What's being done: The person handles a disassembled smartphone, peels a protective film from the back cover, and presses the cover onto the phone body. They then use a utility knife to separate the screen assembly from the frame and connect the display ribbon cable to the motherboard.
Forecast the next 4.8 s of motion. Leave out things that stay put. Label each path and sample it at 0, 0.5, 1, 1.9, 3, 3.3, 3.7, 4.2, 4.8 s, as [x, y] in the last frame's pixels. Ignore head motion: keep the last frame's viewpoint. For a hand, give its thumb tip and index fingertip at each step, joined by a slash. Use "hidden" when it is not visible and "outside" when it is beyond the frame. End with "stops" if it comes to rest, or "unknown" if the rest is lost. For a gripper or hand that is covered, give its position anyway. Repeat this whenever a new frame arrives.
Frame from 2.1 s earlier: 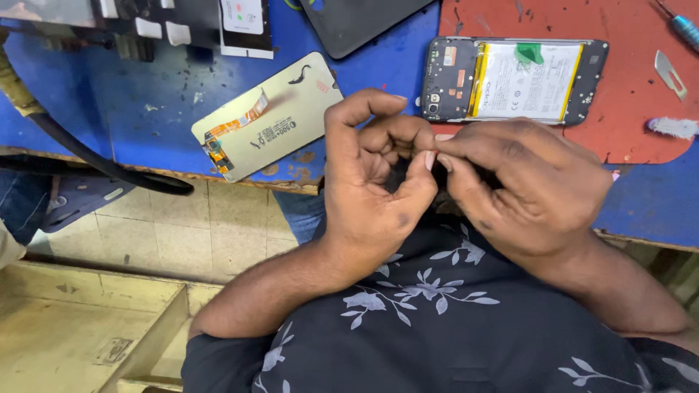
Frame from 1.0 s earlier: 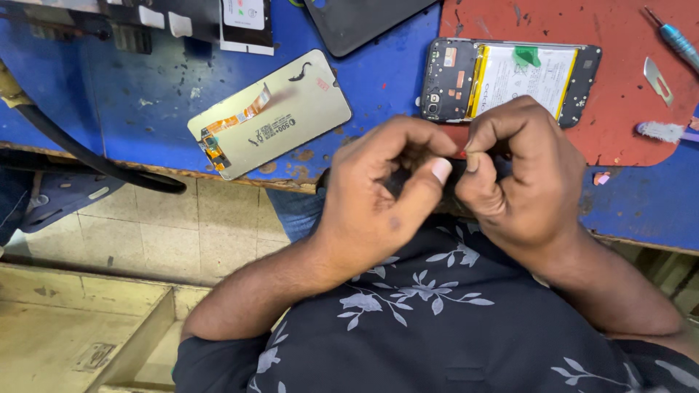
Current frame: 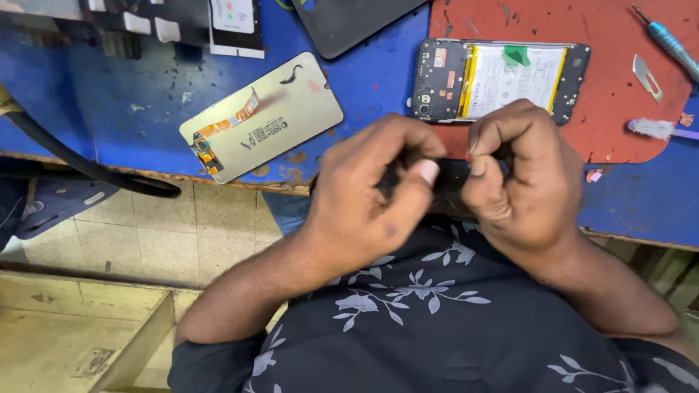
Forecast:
left hand: [422, 167]/[425, 156] [437, 177]/[430, 172] [427, 183]/[419, 175] [446, 164]/[442, 136] [386, 157]/[374, 153] [401, 157]/[391, 151] [441, 164]/[435, 158] [454, 175]/[458, 170] [414, 164]/[428, 154]
right hand: [468, 152]/[487, 150] [434, 162]/[467, 163] [426, 166]/[459, 164] [480, 155]/[498, 153] [561, 115]/[577, 101] [516, 138]/[537, 96] [486, 162]/[503, 148] [466, 172]/[484, 160] [513, 124]/[536, 123]

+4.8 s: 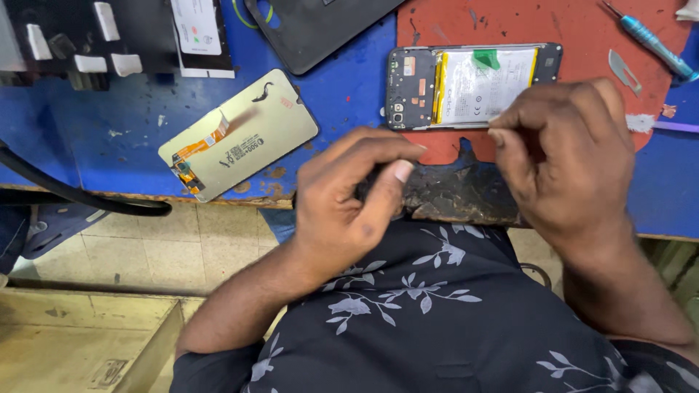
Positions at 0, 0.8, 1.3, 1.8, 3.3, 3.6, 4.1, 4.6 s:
black phone back cover: hidden hidden outside [427, 106] [434, 135] [430, 136] [433, 147] [432, 151]
left hand: [392, 170]/[406, 160] [362, 140]/[375, 129] [413, 145]/[386, 68] [408, 199]/[369, 51] [408, 211]/[392, 68] [404, 215]/[393, 72] [446, 227]/[401, 91] [465, 221]/[407, 95]
right hand: [491, 124]/[512, 122] [596, 60]/[595, 42] [600, 30]/[604, 16] [480, 141]/[471, 120] [491, 89]/[514, 83] [467, 94]/[506, 59] [438, 100]/[486, 60] [444, 101]/[485, 77]

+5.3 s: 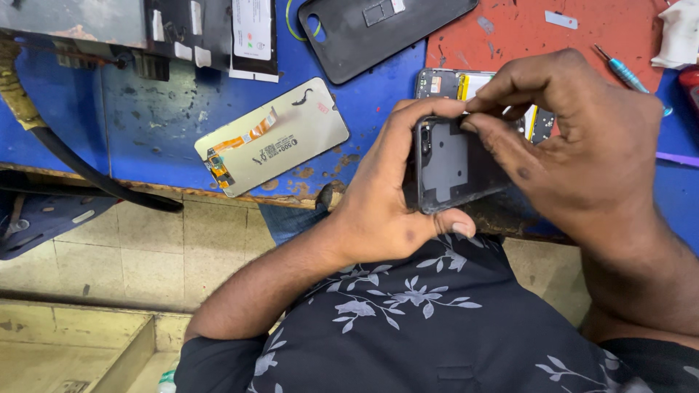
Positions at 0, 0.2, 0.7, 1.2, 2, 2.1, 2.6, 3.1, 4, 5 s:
black phone back cover: [463, 162] [465, 162] [455, 172] [458, 168] [463, 171] [464, 171] [467, 173] [463, 173] [408, 165] [418, 174]
left hand: [477, 235]/[443, 113] [472, 238]/[441, 113] [446, 221]/[438, 110] [433, 199]/[436, 107] [432, 195]/[439, 112] [432, 195]/[440, 112] [452, 211]/[443, 115] [430, 197]/[440, 111] [350, 194]/[384, 97] [374, 197]/[395, 113]
right hand: [467, 114]/[499, 90] [468, 114]/[499, 86] [464, 138]/[478, 93] [476, 131]/[492, 89] [470, 128]/[491, 96] [472, 125]/[488, 96] [462, 131]/[486, 104] [474, 124]/[492, 97] [579, 112]/[582, 96] [504, 129]/[508, 126]

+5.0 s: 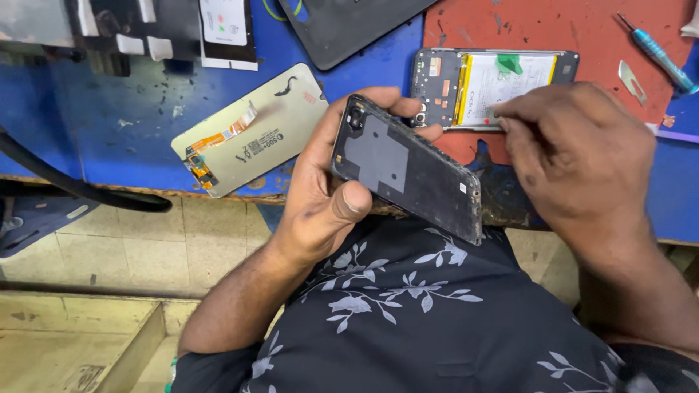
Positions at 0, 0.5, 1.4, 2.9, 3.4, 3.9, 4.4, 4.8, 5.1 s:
left hand: [356, 198]/[384, 101] [360, 194]/[385, 98] [359, 187]/[386, 100] [390, 218]/[396, 107] [388, 228]/[403, 111] [388, 230]/[403, 108] [384, 220]/[399, 111] [363, 199]/[392, 98] [382, 208]/[394, 103]
right hand: [505, 115]/[509, 112] [486, 122]/[498, 122] [499, 143]/[507, 132] [426, 135]/[425, 122] [435, 140]/[436, 129] [432, 142]/[432, 133] [439, 138]/[440, 127] [450, 120]/[447, 114] [436, 140]/[428, 124]

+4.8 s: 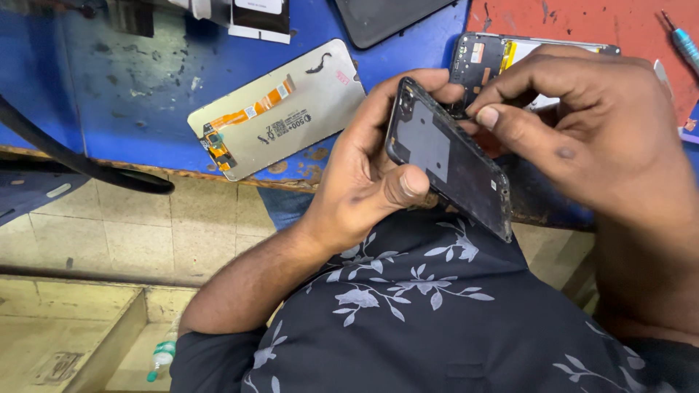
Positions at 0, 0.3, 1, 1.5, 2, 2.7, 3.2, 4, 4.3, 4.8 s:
tiny red adhesive piece: hidden hidden hidden [449, 119] [449, 121] [450, 123] [451, 121] [454, 118] [460, 114] [471, 108]
left hand: [414, 188]/[430, 80] [432, 198]/[432, 86] [430, 211]/[431, 87] [427, 201]/[430, 84] [447, 201]/[436, 84] [430, 188]/[431, 84] [433, 187]/[434, 83] [422, 181]/[432, 72] [408, 178]/[423, 71] [424, 161]/[421, 61]
right hand: [491, 108]/[486, 101] [473, 129]/[468, 110] [454, 115]/[462, 101] [466, 115]/[465, 104] [455, 124]/[465, 102] [472, 114]/[462, 101] [453, 123]/[462, 109] [505, 94]/[509, 85] [611, 55]/[611, 48] [644, 82]/[652, 69]

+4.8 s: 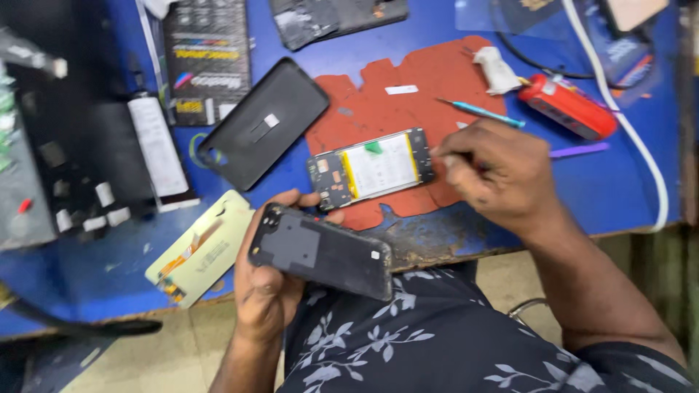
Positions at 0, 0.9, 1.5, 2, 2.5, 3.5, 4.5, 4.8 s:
smartphone body with exposed battery: [371, 168] [388, 172] [320, 218] [292, 232] [300, 220] [287, 236] [267, 254] [267, 253]
black phone back cover: [322, 251] [287, 261] [302, 249] [282, 251] [293, 244] [287, 246] [270, 258] [271, 257]
left hand: [263, 277]/[294, 193] [218, 297]/[264, 196] [254, 272]/[274, 192] [248, 273]/[269, 191] [251, 263]/[267, 188] [263, 256]/[275, 191] [215, 277]/[240, 237] [220, 273]/[238, 240]
right hand: [450, 153]/[447, 146] [408, 186]/[405, 151] [362, 226]/[330, 196] [348, 269]/[293, 222] [335, 255]/[330, 229] [336, 256]/[293, 232] [306, 259]/[292, 235] [307, 257]/[294, 237]

